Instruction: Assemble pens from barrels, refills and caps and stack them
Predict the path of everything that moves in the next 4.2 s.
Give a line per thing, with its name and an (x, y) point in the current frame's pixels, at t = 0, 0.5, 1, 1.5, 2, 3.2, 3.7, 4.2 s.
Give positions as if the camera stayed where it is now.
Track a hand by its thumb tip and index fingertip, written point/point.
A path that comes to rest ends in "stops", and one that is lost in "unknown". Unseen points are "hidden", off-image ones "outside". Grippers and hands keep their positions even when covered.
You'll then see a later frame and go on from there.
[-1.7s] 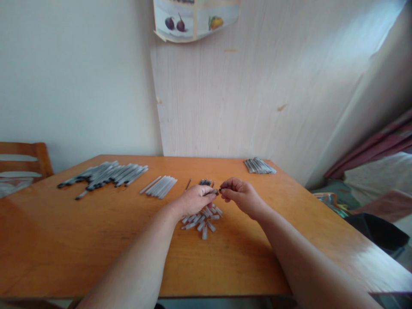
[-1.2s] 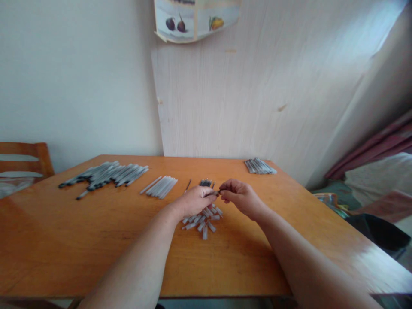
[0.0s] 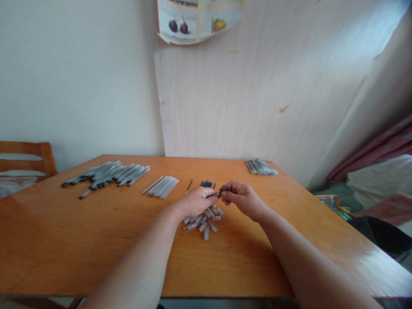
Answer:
right hand: (223, 195)/(222, 194) (222, 196)/(221, 197) (222, 194)/(224, 200) (222, 189)/(227, 202) (224, 191)/(225, 196) (221, 190)/(227, 201) (222, 191)/(225, 198) (224, 189)/(228, 199)

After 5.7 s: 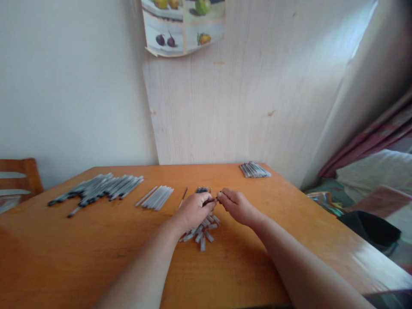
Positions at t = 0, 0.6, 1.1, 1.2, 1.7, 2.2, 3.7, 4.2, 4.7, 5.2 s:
translucent pen with black refill: (206, 203) (207, 203) (207, 203) (208, 204) (199, 192) (187, 182) (191, 191) (194, 190) stops
small black end plug: (216, 199) (216, 199) (216, 199) (216, 199) (208, 186) (192, 175) (180, 175) (180, 177) (182, 176) (178, 177)
translucent pen cap: hidden hidden hidden hidden hidden (216, 217) (217, 205) (214, 206) (214, 206) (220, 199)
left hand: (216, 203)/(214, 208) (216, 204)/(213, 209) (216, 204)/(213, 208) (216, 204)/(213, 208) (206, 193)/(207, 193) (193, 183)/(193, 184) (189, 180)/(187, 183) (191, 180)/(188, 183) (193, 180)/(190, 182) (190, 179)/(186, 182)
right hand: (218, 195)/(224, 205) (219, 195)/(224, 204) (219, 194)/(225, 204) (219, 195)/(225, 204) (217, 207)/(222, 211) (219, 219)/(221, 217) (217, 207)/(218, 208) (214, 208)/(215, 209) (215, 209)/(216, 210) (219, 199)/(219, 197)

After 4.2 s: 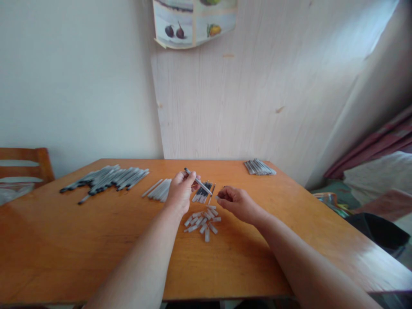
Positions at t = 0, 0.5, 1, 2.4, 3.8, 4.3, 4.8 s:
translucent pen cap: (219, 199) (219, 200) (225, 192) (219, 193) (222, 191) (224, 188) (224, 187)
left hand: (197, 173)/(193, 176) (199, 173)/(195, 175) (195, 172)/(192, 175) (193, 171)/(189, 174) (202, 176)/(200, 179) stops
right hand: (219, 201)/(220, 202) (219, 202)/(221, 203) (224, 193)/(224, 191) (222, 193)/(223, 195) (221, 191)/(222, 194) (223, 188)/(225, 191) (223, 187)/(226, 190)

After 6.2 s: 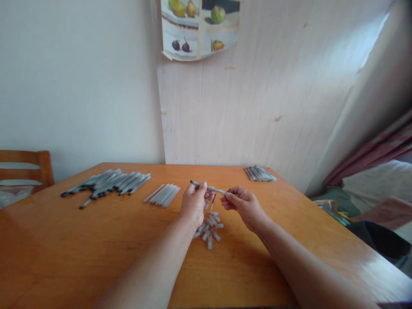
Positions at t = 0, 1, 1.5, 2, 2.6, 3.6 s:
translucent pen with black refill: (210, 189) (208, 189) (216, 184) (246, 173) stops
small black end plug: (191, 182) (190, 180) (200, 175) (234, 163) hidden hidden
translucent pen cap: (225, 193) (224, 194) (229, 190) (256, 179) hidden hidden
left hand: (207, 182)/(204, 186) (205, 181)/(203, 185) (201, 181)/(201, 185) (192, 180)/(191, 183) (193, 183)/(191, 185) (195, 184)/(194, 188)
right hand: (227, 194)/(228, 196) (225, 197)/(225, 198) (231, 192)/(230, 195) (256, 178)/(255, 183) (254, 178)/(255, 182) (250, 179)/(251, 180)

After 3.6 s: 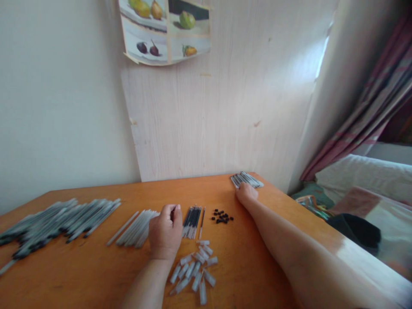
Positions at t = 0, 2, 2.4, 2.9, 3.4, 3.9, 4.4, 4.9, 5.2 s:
left hand: (178, 209)/(177, 212) (178, 206)/(177, 209) (179, 206)/(179, 209) (177, 206)/(178, 208) (154, 196)/(158, 199) (139, 213)/(140, 216) (148, 228)/(148, 228) (148, 234)/(148, 234) (151, 235)/(150, 236)

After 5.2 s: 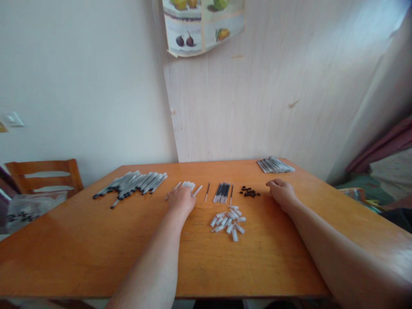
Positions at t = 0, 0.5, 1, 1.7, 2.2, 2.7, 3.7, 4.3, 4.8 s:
empty translucent pen barrel: (196, 192) (199, 188) (196, 179) (188, 176) (185, 175) (184, 175) (177, 177) (174, 175) (179, 173)
black ink refill: (207, 191) (207, 191) (207, 191) (207, 191) (206, 194) (202, 195) (201, 195) (207, 188) (214, 181)
left hand: (192, 197)/(191, 198) (194, 192)/(193, 194) (196, 186)/(198, 186) (191, 184)/(194, 183) (190, 182)/(193, 181) (190, 183)/(192, 181) (184, 180)/(183, 176) (182, 177)/(184, 174) (190, 173)/(190, 170)
right hand: (269, 184)/(267, 187) (269, 183)/(267, 186) (265, 183)/(263, 184) (218, 186)/(217, 185) (210, 190)/(207, 190) (208, 193)/(204, 191) (209, 193)/(206, 191) (208, 188)/(205, 186) (218, 175)/(220, 174)

